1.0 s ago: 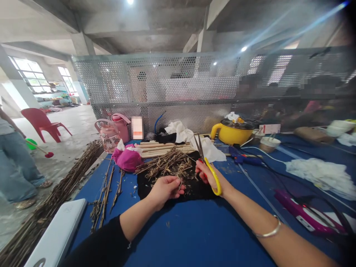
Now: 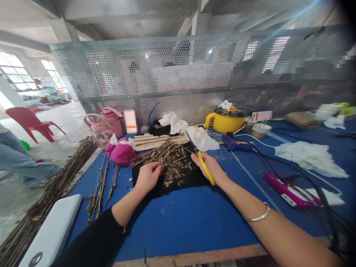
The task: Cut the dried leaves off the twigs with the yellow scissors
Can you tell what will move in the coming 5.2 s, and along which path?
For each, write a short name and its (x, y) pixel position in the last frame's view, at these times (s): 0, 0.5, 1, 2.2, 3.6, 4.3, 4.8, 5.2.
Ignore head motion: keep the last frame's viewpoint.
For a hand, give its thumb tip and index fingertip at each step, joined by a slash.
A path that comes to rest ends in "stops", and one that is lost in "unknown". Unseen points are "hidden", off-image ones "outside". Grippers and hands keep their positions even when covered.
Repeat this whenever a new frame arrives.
yellow and red scissors: (201, 160) (197, 164) (193, 168) (197, 171) (194, 173) (194, 171) (192, 174) (192, 175)
dried leafy twig: (164, 163) (165, 165) (170, 163) (175, 168) (171, 168) stops
left hand: (161, 166)/(164, 164) (161, 167)/(163, 168) (164, 162)/(165, 164) (169, 171)/(171, 171) (165, 170)/(168, 168) (165, 170)/(169, 169) (167, 172)/(171, 171) (166, 172)/(170, 174)
right hand: (191, 156)/(198, 163) (188, 160)/(194, 164) (184, 170)/(189, 165) (185, 172)/(195, 171) (184, 175)/(193, 172) (184, 174)/(194, 173) (182, 177)/(191, 173) (182, 177)/(193, 176)

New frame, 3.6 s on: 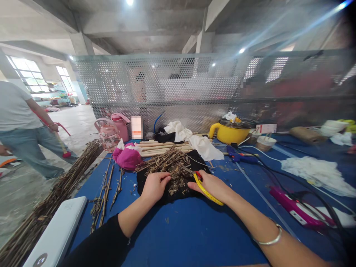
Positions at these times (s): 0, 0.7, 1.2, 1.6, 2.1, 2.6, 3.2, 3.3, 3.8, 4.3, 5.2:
left hand: (170, 178)/(173, 176) (170, 178)/(174, 176) (172, 179)/(176, 178) (171, 180)/(174, 181) (170, 174)/(173, 175) (175, 173)/(176, 173) (176, 176)/(178, 176) (177, 177)/(180, 178) (178, 178)/(181, 178) (175, 180)/(178, 187) (181, 178)/(182, 178)
right hand: (189, 183)/(198, 181) (189, 183)/(199, 182) (187, 185)/(196, 182) (187, 186)/(197, 185) (189, 182)/(198, 181) (186, 189)/(192, 180) (186, 185)/(193, 181) (186, 185)/(193, 181) (187, 185)/(195, 183) (188, 187)/(199, 188) (187, 187)/(194, 182)

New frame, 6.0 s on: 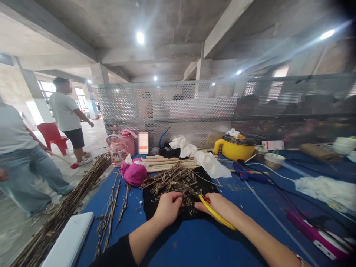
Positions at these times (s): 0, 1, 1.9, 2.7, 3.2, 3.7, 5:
left hand: (181, 199)/(186, 205) (185, 198)/(184, 199) (183, 195)/(181, 193) (185, 201)/(186, 201) (185, 200)/(186, 200) (186, 197)/(183, 197) (184, 194)/(183, 194)
right hand: (195, 203)/(207, 209) (194, 209)/(203, 205) (193, 207)/(202, 201) (193, 210)/(204, 207) (193, 208)/(206, 209) (191, 209)/(198, 198) (193, 208)/(201, 202)

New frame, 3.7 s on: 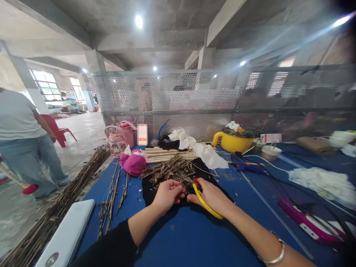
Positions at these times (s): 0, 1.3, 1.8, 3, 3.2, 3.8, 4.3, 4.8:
right hand: (189, 197)/(195, 187) (190, 196)/(198, 190) (190, 198)/(199, 194) (189, 198)/(197, 191) (189, 197)/(198, 193) (185, 196)/(194, 190) (186, 194)/(196, 192) (185, 199)/(193, 187)

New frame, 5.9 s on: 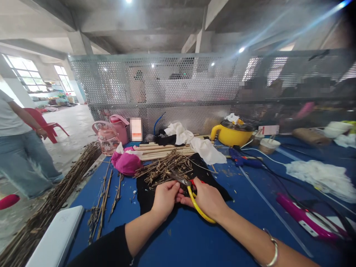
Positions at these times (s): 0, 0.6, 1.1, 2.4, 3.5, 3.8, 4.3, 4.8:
yellow and red scissors: (191, 193) (191, 191) (191, 193) (191, 193) (198, 181) (201, 181) (201, 180) (197, 187)
dried leafy twig: (180, 185) (180, 185) (179, 185) (179, 185) (183, 187) (188, 191) (187, 192) (182, 185)
left hand: (183, 182)/(183, 189) (182, 182)/(182, 188) (182, 182)/(182, 188) (179, 184)/(180, 189) (185, 189)/(179, 177) (188, 194)/(188, 189) (187, 192)/(188, 201) (181, 181)/(182, 187)
right hand: (184, 198)/(193, 189) (181, 201)/(190, 188) (183, 199)/(194, 192) (183, 200)/(192, 189) (186, 186)/(192, 186) stops

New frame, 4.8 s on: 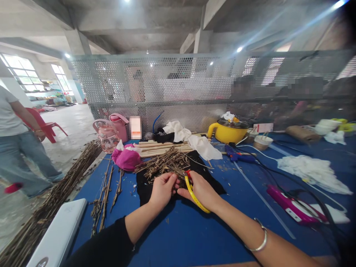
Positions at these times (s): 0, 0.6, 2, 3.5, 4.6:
yellow and red scissors: (193, 179) (189, 186) (190, 186) (198, 172) (198, 172)
left hand: (178, 174)/(179, 179) (178, 174)/(179, 179) (177, 175)/(177, 181) (159, 175)/(162, 170) (159, 171)/(160, 164)

